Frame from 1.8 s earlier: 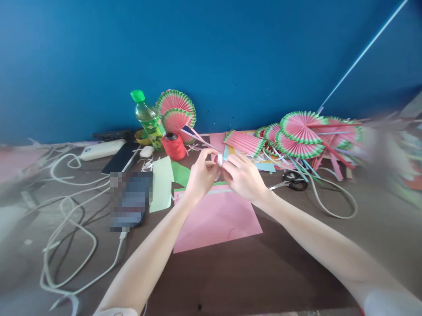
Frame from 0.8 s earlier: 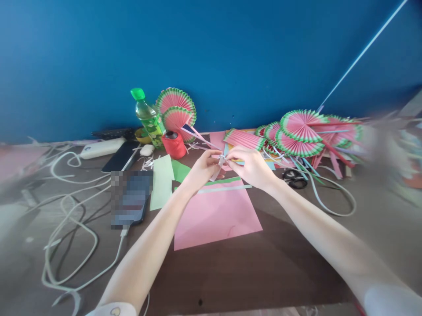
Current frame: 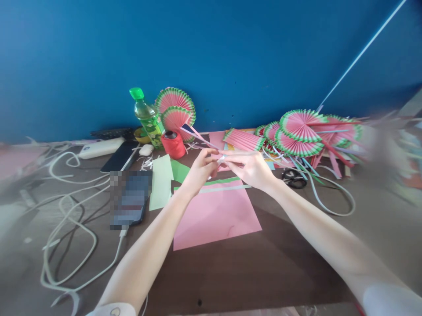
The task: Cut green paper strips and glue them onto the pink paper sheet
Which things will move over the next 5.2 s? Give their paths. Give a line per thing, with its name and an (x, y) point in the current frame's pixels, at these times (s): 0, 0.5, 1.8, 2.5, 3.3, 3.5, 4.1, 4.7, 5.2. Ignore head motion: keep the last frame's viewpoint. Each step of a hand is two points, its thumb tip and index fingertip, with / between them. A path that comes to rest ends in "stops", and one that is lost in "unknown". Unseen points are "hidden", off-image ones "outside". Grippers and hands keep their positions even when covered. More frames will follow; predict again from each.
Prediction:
roll of double-sided tape: (214, 166) (210, 165) (193, 165) stops
pale green paper strip: (216, 190) (216, 190) (213, 189) (213, 197) (213, 211) stops
left hand: (220, 165)/(219, 155) (214, 160)/(214, 152) (224, 190)/(226, 188) (229, 181)/(230, 184) (228, 177)/(230, 178) (226, 178)/(229, 179) (228, 179)/(231, 177) (230, 178)/(231, 176) (231, 173)/(231, 177)
right hand: (228, 162)/(217, 165) (228, 158)/(220, 157) (246, 189)/(241, 179) (235, 172)/(233, 165) (229, 171)/(234, 172) (229, 170)/(233, 172) (231, 172)/(234, 173) (232, 172)/(234, 173) (231, 170)/(236, 170)

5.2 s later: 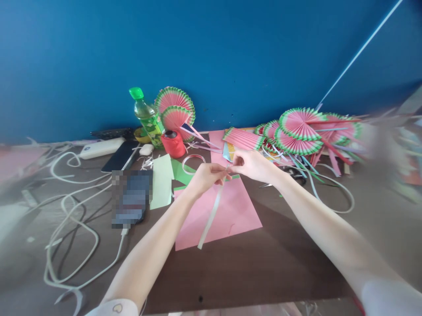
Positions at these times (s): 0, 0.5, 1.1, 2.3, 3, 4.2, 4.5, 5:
pale green paper strip: (215, 207) (215, 209) (208, 203) (205, 201) (206, 197) (216, 203) (214, 189) (219, 174)
left hand: (231, 171)/(230, 175) (230, 174)/(230, 177) (224, 170)/(224, 175) (220, 173)/(225, 173) (224, 172)/(226, 172) (229, 167)/(227, 177) (231, 173)/(230, 176) (220, 182)/(224, 182)
right hand: (231, 169)/(236, 168) (227, 168)/(229, 171) (231, 155)/(233, 159) (226, 169)/(226, 175) (235, 158)/(231, 162) (226, 159)/(225, 165) (229, 152)/(235, 154) (241, 142)/(246, 145)

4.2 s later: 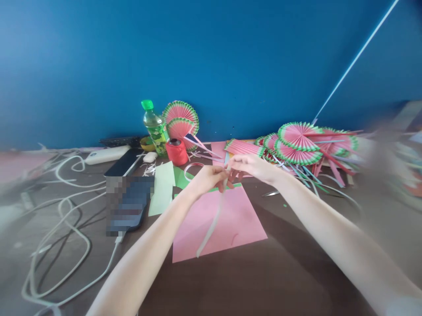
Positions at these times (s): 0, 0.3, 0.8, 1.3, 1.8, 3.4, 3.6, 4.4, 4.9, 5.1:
pale green paper strip: (218, 209) (216, 195) (222, 180) (218, 174) (217, 180) (215, 182) (215, 182) (216, 170) (220, 179) (221, 179)
left hand: (232, 172)/(230, 182) (233, 178)/(233, 182) (222, 188)/(226, 189) (219, 181)/(221, 185) (223, 181)/(228, 180) (220, 179)/(223, 181) (220, 175)/(222, 179) (222, 170)/(218, 173) stops
right hand: (229, 164)/(228, 170) (232, 157)/(237, 160) (243, 149)/(248, 152) (245, 147)/(244, 147) (224, 172)/(221, 179) (281, 147)/(278, 150) (277, 152)/(278, 156) (221, 175)/(222, 177) (217, 176)/(225, 180) (218, 173)/(224, 176)

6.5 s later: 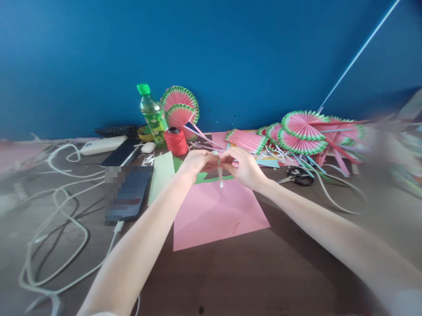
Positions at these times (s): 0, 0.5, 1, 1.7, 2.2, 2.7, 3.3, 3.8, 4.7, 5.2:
pale green paper strip: (220, 167) (220, 165) (220, 159) (223, 167) (223, 166) (223, 166) (223, 166) (223, 162) (223, 154) (231, 159)
left hand: (221, 158)/(217, 160) (223, 157)/(217, 159) (223, 160)/(219, 158) (220, 158)/(216, 159) (220, 156)/(217, 158) (220, 156)/(216, 158) (219, 156)/(217, 157) (224, 153)/(217, 154) (224, 154)/(217, 140) (229, 166)/(229, 164)
right hand: (222, 165)/(222, 165) (220, 166)/(228, 160) (219, 169)/(230, 159) (223, 163)/(223, 165) (223, 163)/(222, 163) (223, 163)/(224, 164) (222, 162)/(224, 164) (221, 162)/(230, 154) (223, 163)/(224, 158) (238, 164)/(236, 168)

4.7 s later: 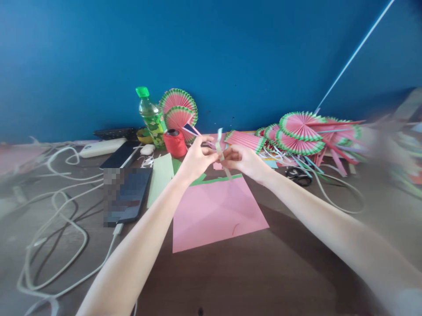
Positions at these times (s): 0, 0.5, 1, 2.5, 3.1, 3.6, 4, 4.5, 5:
pale green paper strip: (222, 155) (229, 161) (227, 159) (227, 160) (227, 159) (200, 171) (206, 176) (208, 175) (209, 174)
left hand: (222, 156)/(215, 142) (228, 167)/(227, 166) (226, 160)/(227, 162) (228, 161)/(230, 159) (228, 162)/(230, 161) (224, 167)/(220, 170) (229, 174)/(224, 177) (225, 173)/(224, 177) (214, 175)/(215, 178)
right hand: (221, 165)/(223, 159) (236, 165)/(234, 169) (238, 146)/(236, 146) (231, 158)/(231, 161) (234, 156)/(232, 160) (284, 135)/(287, 141) (258, 142)/(249, 146) (233, 164)/(236, 180) (238, 167)/(233, 166)

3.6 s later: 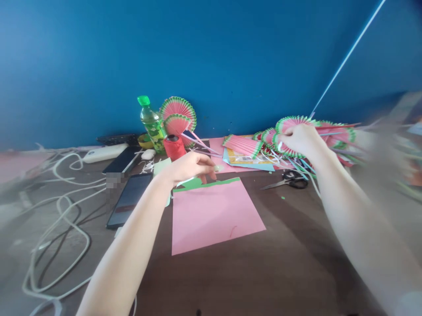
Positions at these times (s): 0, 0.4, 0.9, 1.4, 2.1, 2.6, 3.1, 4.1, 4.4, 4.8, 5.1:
pale green paper strip: (198, 176) (203, 180) (206, 179) (207, 178) (210, 194) (221, 194) (221, 192) stops
left hand: (221, 171)/(217, 174) (225, 178)/(221, 181) (221, 177)/(221, 180) (211, 179)/(213, 181) (198, 200)/(195, 199) (201, 200)/(199, 199) (194, 198)/(194, 197) (193, 197)/(191, 198) (193, 197)/(192, 198) (190, 198)/(192, 197) (190, 200)/(191, 197)
right hand: (279, 139)/(282, 145) (254, 147)/(246, 150) (229, 168)/(233, 184) (235, 171)/(230, 169) (233, 192)/(237, 190) (251, 188)/(254, 188) (254, 187)/(259, 187) (252, 187)/(257, 186) (247, 185)/(256, 185) stops

